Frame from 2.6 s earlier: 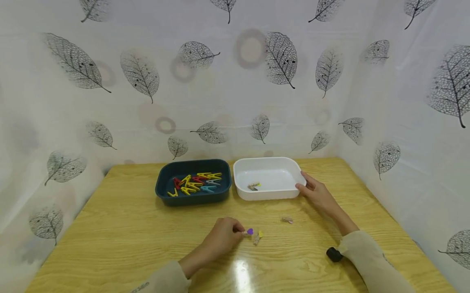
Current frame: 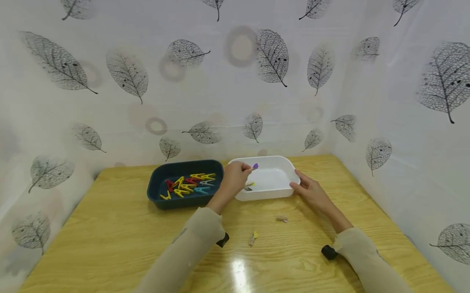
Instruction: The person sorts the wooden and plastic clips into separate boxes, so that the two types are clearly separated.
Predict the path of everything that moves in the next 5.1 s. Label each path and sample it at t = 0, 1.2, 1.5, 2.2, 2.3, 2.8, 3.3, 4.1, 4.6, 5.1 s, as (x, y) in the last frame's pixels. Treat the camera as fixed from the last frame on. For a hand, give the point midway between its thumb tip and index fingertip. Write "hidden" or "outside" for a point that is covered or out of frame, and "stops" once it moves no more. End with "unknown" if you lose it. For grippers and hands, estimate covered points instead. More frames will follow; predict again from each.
wooden clip with purple heart: (253, 168) (261, 161) (261, 177) stops
left hand: (252, 170) (258, 163) (258, 163) (263, 168) (264, 169) (268, 179) (267, 192) (258, 215) (252, 227) (251, 238)

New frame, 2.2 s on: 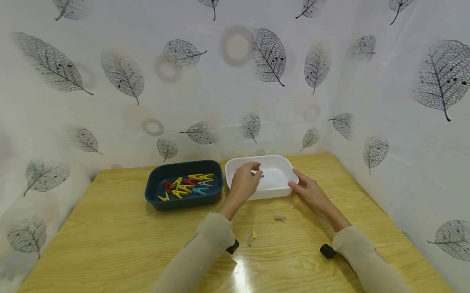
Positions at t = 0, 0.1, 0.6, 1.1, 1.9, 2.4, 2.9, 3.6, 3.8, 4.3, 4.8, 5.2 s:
wooden clip with yellow heart: (252, 238) (252, 238) (252, 238) (252, 238) (252, 238) (252, 238) (252, 238) (253, 238) (253, 237) (255, 240) (253, 234) (253, 219)
left hand: (261, 168) (262, 169) (266, 179) (265, 192) (256, 216) (251, 227) (250, 238) (252, 243) (251, 242) (250, 242) (250, 238) (249, 223)

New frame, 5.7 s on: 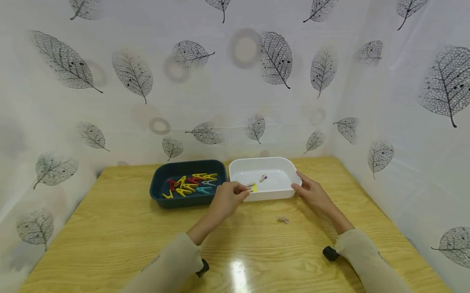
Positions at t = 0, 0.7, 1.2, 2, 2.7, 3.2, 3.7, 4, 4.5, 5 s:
wooden clip with yellow heart: (252, 189) (247, 168) (247, 162) (247, 159) (251, 174) stops
left hand: (249, 193) (244, 171) (244, 164) (243, 159) (243, 159) (248, 161) (256, 168) (263, 175) (274, 188) (282, 203)

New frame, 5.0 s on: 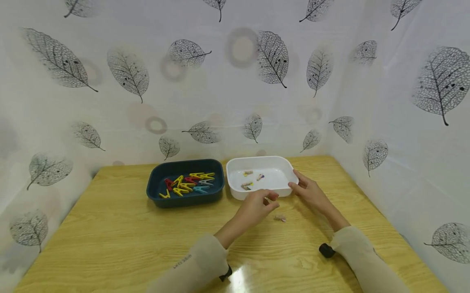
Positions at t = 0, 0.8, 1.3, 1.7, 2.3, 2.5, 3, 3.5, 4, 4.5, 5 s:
wooden clip with pale pink decoration: (280, 218) (280, 218) (282, 219) (281, 218) (281, 219) (281, 219) (277, 214) (265, 206) (255, 189) (246, 173) (244, 167)
left hand: (279, 201) (280, 214) (279, 217) (278, 219) (277, 220) (277, 220) (273, 215) (262, 208) (253, 191) (244, 175) (243, 167)

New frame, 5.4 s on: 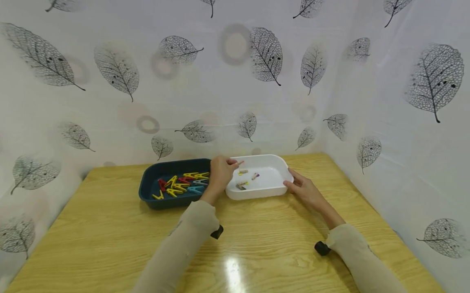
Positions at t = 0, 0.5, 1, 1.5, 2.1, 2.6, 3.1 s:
wooden clip with pale pink decoration: (239, 164) (240, 163) (241, 163) (238, 177) stops
left hand: (238, 164) (238, 162) (239, 162) (238, 162) (235, 162) (223, 171) (218, 171)

